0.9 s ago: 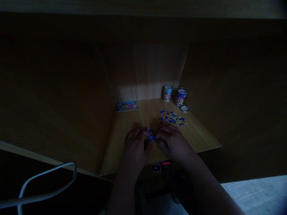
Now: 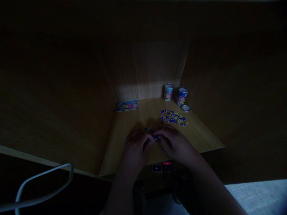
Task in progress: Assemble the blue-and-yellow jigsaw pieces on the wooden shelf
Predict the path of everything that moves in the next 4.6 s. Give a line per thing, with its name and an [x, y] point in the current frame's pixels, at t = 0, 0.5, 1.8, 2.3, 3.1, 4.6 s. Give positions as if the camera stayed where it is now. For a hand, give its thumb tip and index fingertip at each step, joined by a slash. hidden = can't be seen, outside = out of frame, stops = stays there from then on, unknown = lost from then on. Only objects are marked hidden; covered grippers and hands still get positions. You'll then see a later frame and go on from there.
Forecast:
joined section of blue-and-yellow jigsaw: [153, 135] [153, 134] [153, 135] [153, 136] [140, 141] [141, 138]
left hand: [151, 142]/[153, 143] [149, 140]/[150, 142] [151, 138]/[152, 140] [151, 139]/[155, 134] [127, 145]/[139, 139] [144, 145]/[145, 144]
right hand: [160, 138]/[153, 137] [161, 135]/[154, 129] [162, 136]/[156, 132] [160, 136]/[157, 135] [165, 144]/[161, 149] [154, 143]/[151, 138]

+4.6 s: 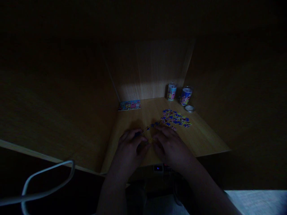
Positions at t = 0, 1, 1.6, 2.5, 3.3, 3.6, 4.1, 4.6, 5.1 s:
joined section of blue-and-yellow jigsaw: [143, 137] [143, 138] [138, 138] [147, 141] [146, 140] stops
left hand: [146, 144]/[146, 143] [143, 142]/[143, 140] [130, 139]/[137, 136] [146, 145]/[148, 139] [144, 144]/[145, 140] [144, 144]/[145, 139] [143, 144]/[144, 139] [141, 144]/[142, 138] [143, 144]/[145, 138]
right hand: [156, 143]/[153, 138] [154, 144]/[151, 141] [151, 149]/[145, 142] [156, 142]/[155, 140] [159, 135]/[158, 128] [153, 143]/[152, 138] [154, 142]/[151, 137] [153, 143]/[151, 141] [152, 144]/[148, 139]

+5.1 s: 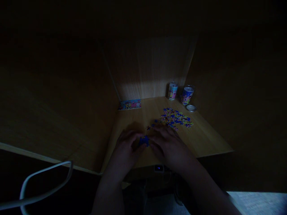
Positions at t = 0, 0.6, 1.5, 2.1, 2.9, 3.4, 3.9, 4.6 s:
left hand: [143, 144]/[145, 138] [143, 144]/[142, 140] [143, 143]/[143, 133] [142, 140]/[137, 140] [143, 143]/[145, 142] [141, 140]/[143, 141] [142, 140]/[145, 141] [143, 141]/[148, 133]
right hand: [153, 144]/[148, 138] [154, 144]/[148, 137] [153, 143]/[151, 135] [151, 146]/[149, 141] [151, 148]/[146, 141] [152, 146]/[151, 142] [151, 147]/[149, 143] [150, 151]/[146, 148]

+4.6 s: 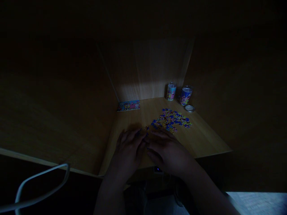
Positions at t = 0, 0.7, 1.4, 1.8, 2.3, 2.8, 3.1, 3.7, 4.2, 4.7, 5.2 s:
loose blue-and-yellow jigsaw pieces: [173, 119] [173, 119] [167, 122] [162, 119] [156, 122] [153, 120] [151, 119] [150, 116] stops
left hand: [142, 143]/[147, 134] [147, 142]/[146, 130] [165, 141]/[158, 123] [160, 128]/[154, 118] [157, 125]/[143, 118] [161, 129]/[149, 117] [161, 129]/[150, 117] [162, 126]/[150, 115] [163, 123]/[151, 113] [155, 120]/[142, 114] [149, 128]/[154, 124]
right hand: [149, 153]/[145, 149] [149, 149]/[146, 135] [161, 121]/[170, 112] [157, 120]/[160, 111] [160, 115]/[171, 107] [154, 112]/[160, 104] [151, 111]/[155, 104] [152, 113]/[149, 107] [154, 112]/[150, 111] [158, 111]/[156, 106] [155, 117]/[152, 109]

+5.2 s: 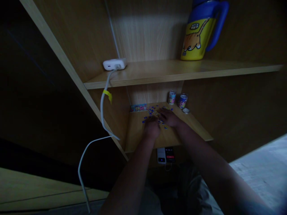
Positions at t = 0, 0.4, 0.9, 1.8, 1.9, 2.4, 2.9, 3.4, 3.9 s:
left hand: [156, 124]/[159, 121] [158, 123]/[160, 121] [160, 122]/[162, 119] [163, 121]/[161, 121] [163, 120]/[161, 120] [160, 117]/[161, 119] [144, 126]/[149, 124] [149, 128]/[151, 127] [148, 127]/[150, 126]
right hand: [159, 116]/[157, 111] [161, 114]/[159, 113] [160, 119]/[162, 119] [168, 117]/[167, 118] [169, 118]/[168, 119] [169, 116]/[168, 116] [171, 116]/[169, 116] [173, 117]/[174, 117] [174, 117]/[174, 116]

